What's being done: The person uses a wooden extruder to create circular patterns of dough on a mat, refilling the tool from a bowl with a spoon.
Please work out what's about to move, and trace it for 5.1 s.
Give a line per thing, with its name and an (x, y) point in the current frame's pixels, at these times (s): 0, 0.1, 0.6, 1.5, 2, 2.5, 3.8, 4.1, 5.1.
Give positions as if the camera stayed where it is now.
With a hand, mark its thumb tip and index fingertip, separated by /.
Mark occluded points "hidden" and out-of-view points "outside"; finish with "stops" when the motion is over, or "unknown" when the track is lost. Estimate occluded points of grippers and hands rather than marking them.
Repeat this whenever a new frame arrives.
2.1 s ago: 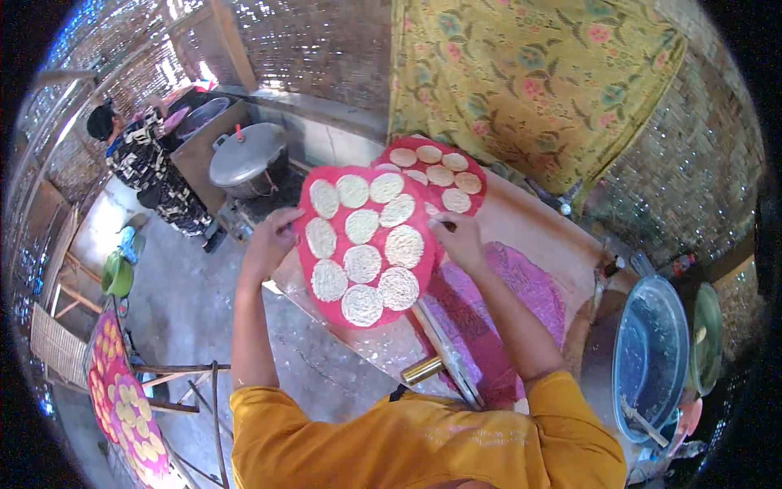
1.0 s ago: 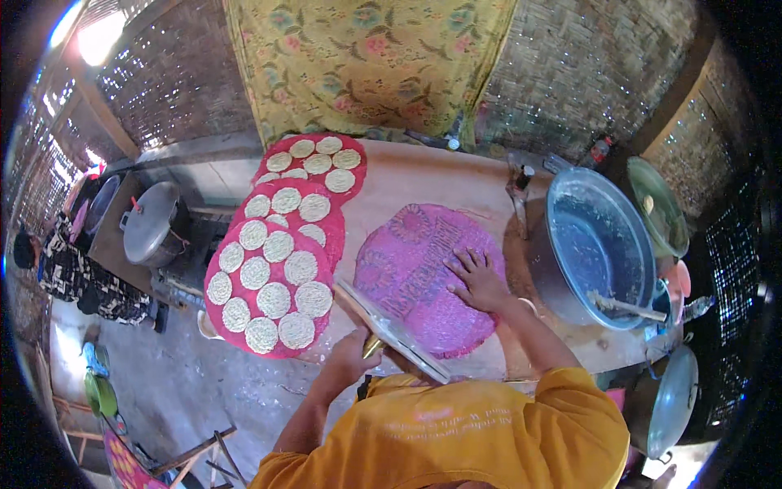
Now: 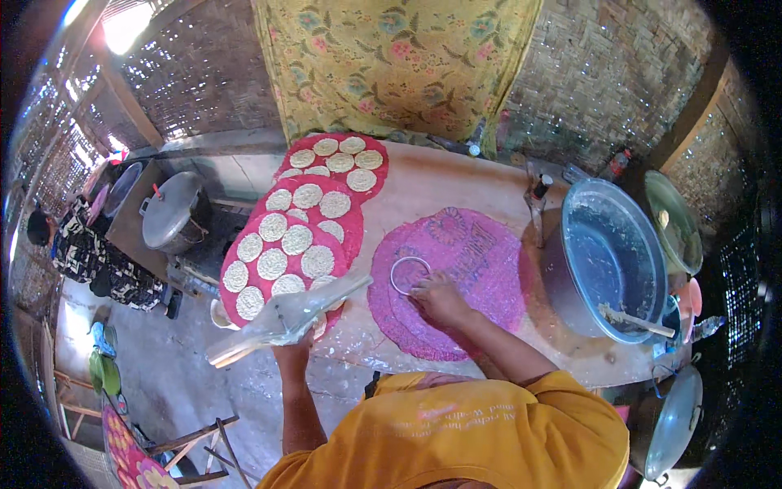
wooden extruder barrel with brass tube: (291, 330) (287, 342) (421, 345) (525, 249) (673, 184) (627, 259) (630, 199) (595, 208) (609, 216)
wooden extruder plunger with white piston: (288, 315) (286, 329) (439, 324) (654, 257) (663, 259) (614, 339) (658, 209) (630, 207) hidden
wooden dough spoon: (637, 322) (637, 322) (637, 322) (637, 322) (632, 327) (683, 311) (666, 269) (666, 273) (607, 311)
left hand: (308, 325)/(292, 309) (310, 339)/(295, 324) (462, 339)/(465, 326) (543, 273)/(545, 254) (679, 162)/(672, 162) (627, 238)/(625, 252) (633, 188)/(626, 171) (611, 178)/(603, 165) (623, 211)/(614, 187)
right hand: (420, 305)/(415, 298) (415, 302)/(410, 294) (461, 302)/(474, 306) (717, 251)/(715, 249) (634, 315)/(636, 312) (692, 314)/(689, 300) (658, 301)/(652, 282) (663, 305)/(658, 287) (626, 328)/(611, 321)

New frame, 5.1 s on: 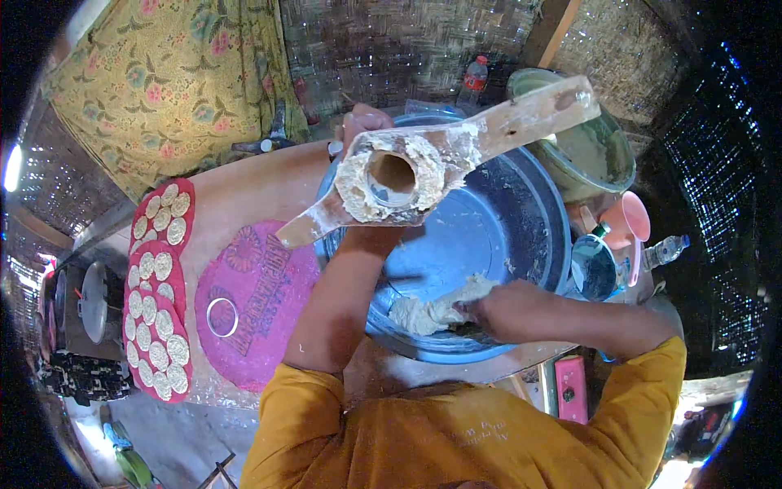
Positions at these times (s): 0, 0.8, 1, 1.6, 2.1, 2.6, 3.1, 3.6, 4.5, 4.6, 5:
wooden extruder barrel with brass tube: (391, 177) (485, 200) (475, 232) (419, 231) (422, 218) (379, 169) (460, 231) (412, 140) (323, 130) (261, 156) (104, 320)
wooden extruder plunger with white piston: hidden (284, 189) (285, 213) (230, 278) (237, 252) (348, 306) (279, 246) (269, 243) (233, 257) (291, 256) (233, 383)
wooden dough spoon: (446, 308) (628, 276) (644, 299) (648, 418) (650, 415) (665, 322) (609, 377) (562, 307) (513, 288) (521, 278) (495, 345)
left hand: (415, 158)/(391, 128) (494, 227)/(487, 141) (470, 235)/(465, 188) (459, 247)/(436, 188) (422, 209)/(405, 174) (435, 230)/(404, 164) (443, 219)/(444, 181) (424, 183)/(408, 124) (336, 178)/(321, 141) (290, 187)/(284, 159) (94, 296)/(106, 291)
right hand: (490, 322)/(467, 312) (672, 319)/(652, 299) (637, 285)/(631, 254) (643, 324)/(651, 293) (640, 326)/(648, 294) (635, 300)/(653, 273) (600, 326)/(601, 301) (526, 304)/(539, 256) (532, 316)/(509, 279) (550, 310)/(535, 275) (408, 370)/(392, 330)

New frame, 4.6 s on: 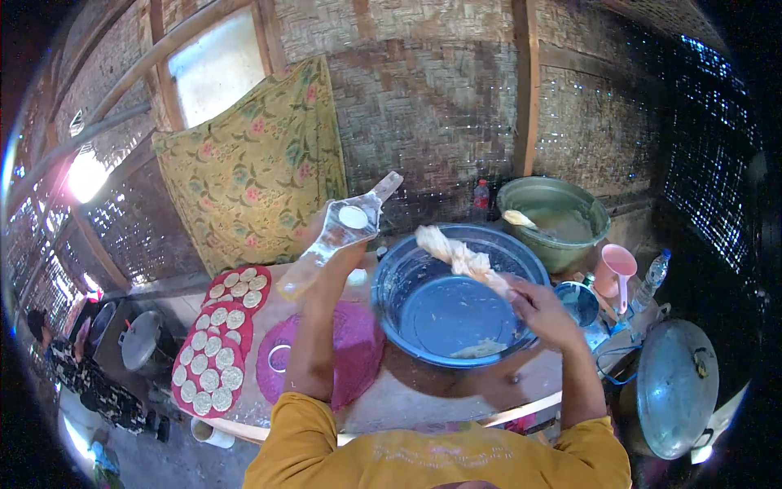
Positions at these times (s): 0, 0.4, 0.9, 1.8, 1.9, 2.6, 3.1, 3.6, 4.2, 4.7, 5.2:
wooden extruder barrel with brass tube: (349, 222) (242, 267) (252, 351) (229, 352) (268, 371) (272, 340) (277, 338) (271, 342) (275, 342) (220, 336) (178, 364)
wooden extruder plunger with white piston: (357, 276) (310, 321) (305, 338) (270, 333) (286, 332) (278, 317) (285, 314) (276, 323) (280, 323) (223, 324) (190, 362)
wooden dough spoon: (467, 262) (486, 333) stops
left hand: (362, 237)/(359, 227) (248, 250)/(254, 253) (258, 357)/(257, 345) (226, 357)/(242, 323) (207, 320)/(226, 281) (234, 301)/(245, 292) (245, 300)/(255, 294) (234, 305)/(247, 301) (233, 308)/(238, 310) (165, 312)/(174, 316) (154, 353)/(185, 379)
right hand: (509, 299)/(496, 282) (416, 335)/(410, 321) (318, 316)/(299, 331) (273, 326)/(266, 347) (293, 323)/(276, 352) (286, 306)/(307, 342) (295, 311)/(312, 334) (286, 335)/(307, 340) (299, 324)/(289, 343) (291, 368)/(288, 351) (293, 382)/(304, 355)

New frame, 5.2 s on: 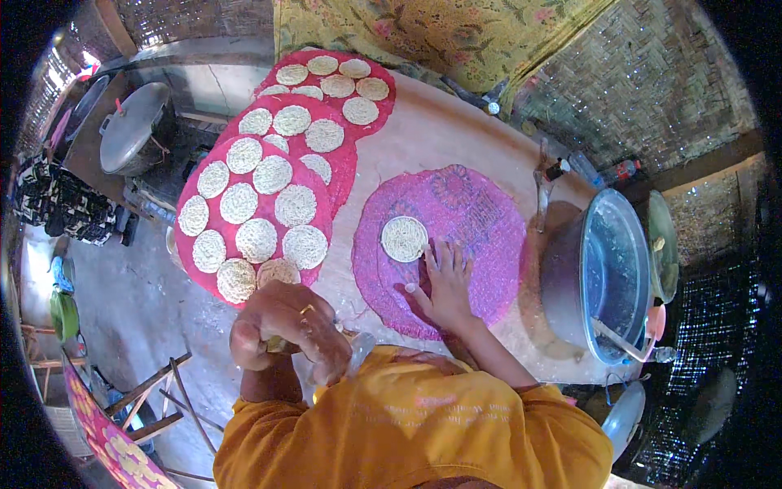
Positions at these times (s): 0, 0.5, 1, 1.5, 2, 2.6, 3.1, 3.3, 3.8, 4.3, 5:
wooden extruder barrel with brass tube: (305, 348) (303, 352) (302, 348) (298, 344) (300, 345) (303, 350) (304, 353) (304, 350) (305, 352) (394, 296) (419, 263)
wooden extruder plunger with white piston: (354, 352) (348, 357) (350, 351) (352, 344) (354, 342) (357, 345) (359, 346) (362, 344) (362, 353) (449, 287) (442, 242)
white ring mold: (404, 238) (404, 238) (404, 238) (404, 238) (404, 238) (404, 238) (404, 238) (404, 239) (424, 283) stops
left hand: (221, 328)/(317, 372) (236, 351)/(333, 380) (239, 348)/(334, 382) (237, 347)/(329, 379) (238, 348)/(333, 380) (243, 351)/(335, 378) (241, 354)/(326, 380) (230, 351)/(324, 381) (209, 344)/(321, 378) (274, 147)/(367, 190) (348, 170)/(375, 186)
right hand: (409, 285)/(434, 248) (413, 285)/(429, 250) (411, 252)/(427, 218) (408, 247)/(421, 212) (392, 264)/(397, 230) (386, 269)/(390, 236) (402, 261)/(413, 217) (405, 263)/(419, 214) (423, 305)/(442, 256) (477, 310)/(443, 298) (469, 257)/(464, 289)

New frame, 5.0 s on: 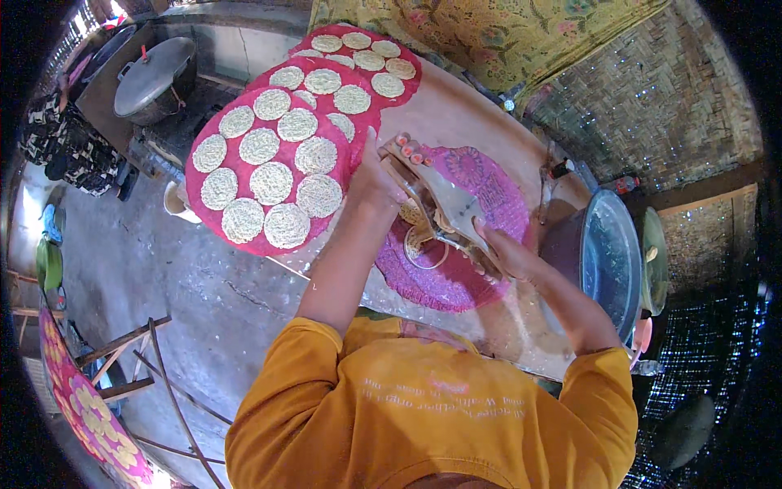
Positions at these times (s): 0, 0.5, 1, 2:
wooden extruder barrel with brass tube: (430, 224) (439, 242) (437, 239) (393, 221)
wooden extruder plunger with white piston: (455, 205) (466, 230) (462, 219) (409, 208)
left hand: (373, 127)/(397, 145) (383, 155)/(408, 171) (378, 139)/(407, 157) (276, 88)/(304, 139)
right hand: (478, 223)/(468, 258) (489, 242)/(489, 278) (485, 233)/(492, 271) (438, 283)/(443, 255)

